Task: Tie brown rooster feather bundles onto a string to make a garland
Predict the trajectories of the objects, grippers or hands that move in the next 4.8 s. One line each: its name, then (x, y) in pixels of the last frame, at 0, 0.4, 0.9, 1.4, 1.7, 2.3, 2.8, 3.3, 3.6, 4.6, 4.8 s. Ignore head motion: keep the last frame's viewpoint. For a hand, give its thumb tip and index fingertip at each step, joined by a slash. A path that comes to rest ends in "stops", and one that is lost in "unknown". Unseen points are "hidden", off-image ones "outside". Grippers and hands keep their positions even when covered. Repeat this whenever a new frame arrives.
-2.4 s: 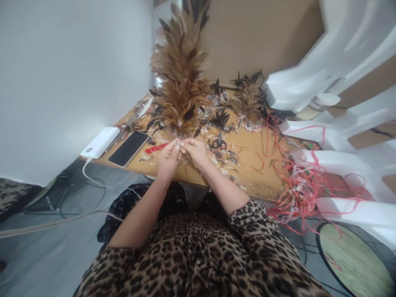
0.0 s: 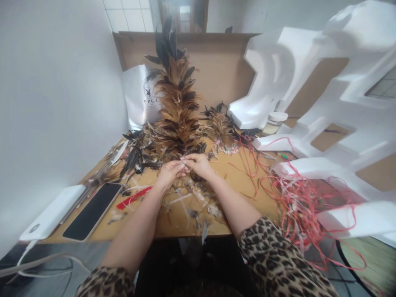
long brown rooster feather garland: (178, 95) (165, 94) (175, 90) (166, 98) (187, 98) (170, 94) (174, 93) (189, 94) (179, 95) (172, 89) (185, 90)
left hand: (186, 165)/(186, 165) (183, 162)/(180, 162) (180, 162)/(177, 163) (186, 168)/(189, 169) (187, 166)/(187, 167) (187, 166)/(184, 165) (188, 166)/(186, 165) (185, 166)/(183, 165) (190, 169)/(189, 171) (188, 168)/(183, 168) (188, 168)/(187, 166)

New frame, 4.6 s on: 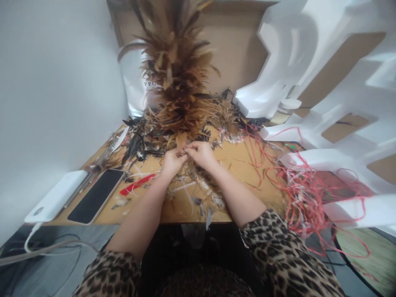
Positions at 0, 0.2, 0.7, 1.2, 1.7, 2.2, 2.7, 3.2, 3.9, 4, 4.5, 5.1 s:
long brown rooster feather garland: (177, 66) (192, 68) (180, 68) (158, 67) (165, 74) (205, 74) (185, 71) (173, 65) (162, 74) (159, 72) (200, 75) (184, 71)

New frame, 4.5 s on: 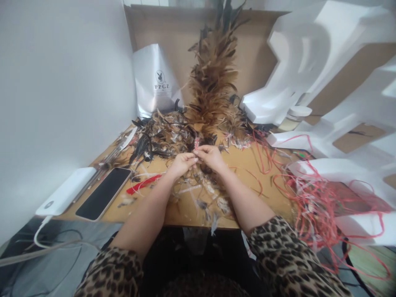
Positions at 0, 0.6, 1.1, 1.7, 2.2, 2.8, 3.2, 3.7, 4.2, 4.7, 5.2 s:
long brown rooster feather garland: (212, 80) (197, 76) (187, 77) (186, 77) (201, 78) (198, 74) (193, 79) (194, 78) (175, 79) (188, 82) (184, 82)

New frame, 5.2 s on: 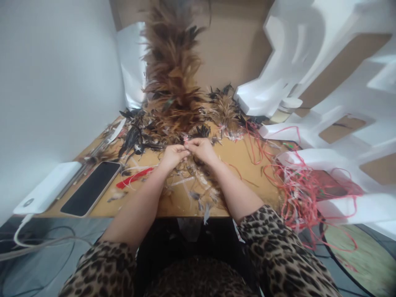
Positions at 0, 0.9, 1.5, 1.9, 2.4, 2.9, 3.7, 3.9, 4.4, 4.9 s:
long brown rooster feather garland: (174, 68) (198, 67) (194, 63) (182, 68) (157, 67) (144, 71) (169, 72) (159, 73) (158, 78) (152, 71)

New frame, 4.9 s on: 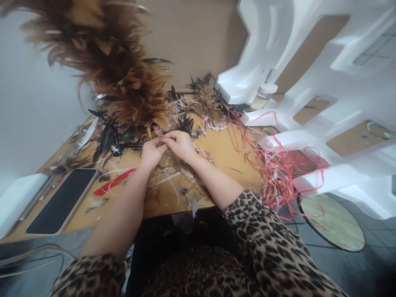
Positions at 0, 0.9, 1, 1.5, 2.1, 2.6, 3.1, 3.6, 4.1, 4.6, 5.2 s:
long brown rooster feather garland: (111, 58) (139, 61) (128, 62) (125, 63) (156, 59) (150, 61) (151, 58) (154, 47) (146, 39) (152, 42) (166, 42)

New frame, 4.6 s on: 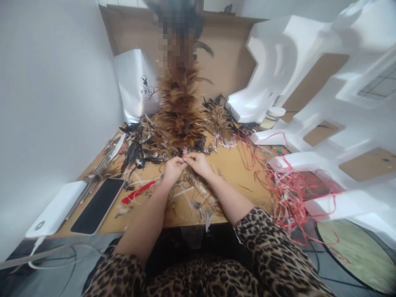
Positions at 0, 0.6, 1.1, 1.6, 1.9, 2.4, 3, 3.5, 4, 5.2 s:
long brown rooster feather garland: (179, 83) (190, 83) (189, 85) (173, 90) (197, 89) (190, 91) (158, 101) (162, 101) (152, 101) (225, 101)

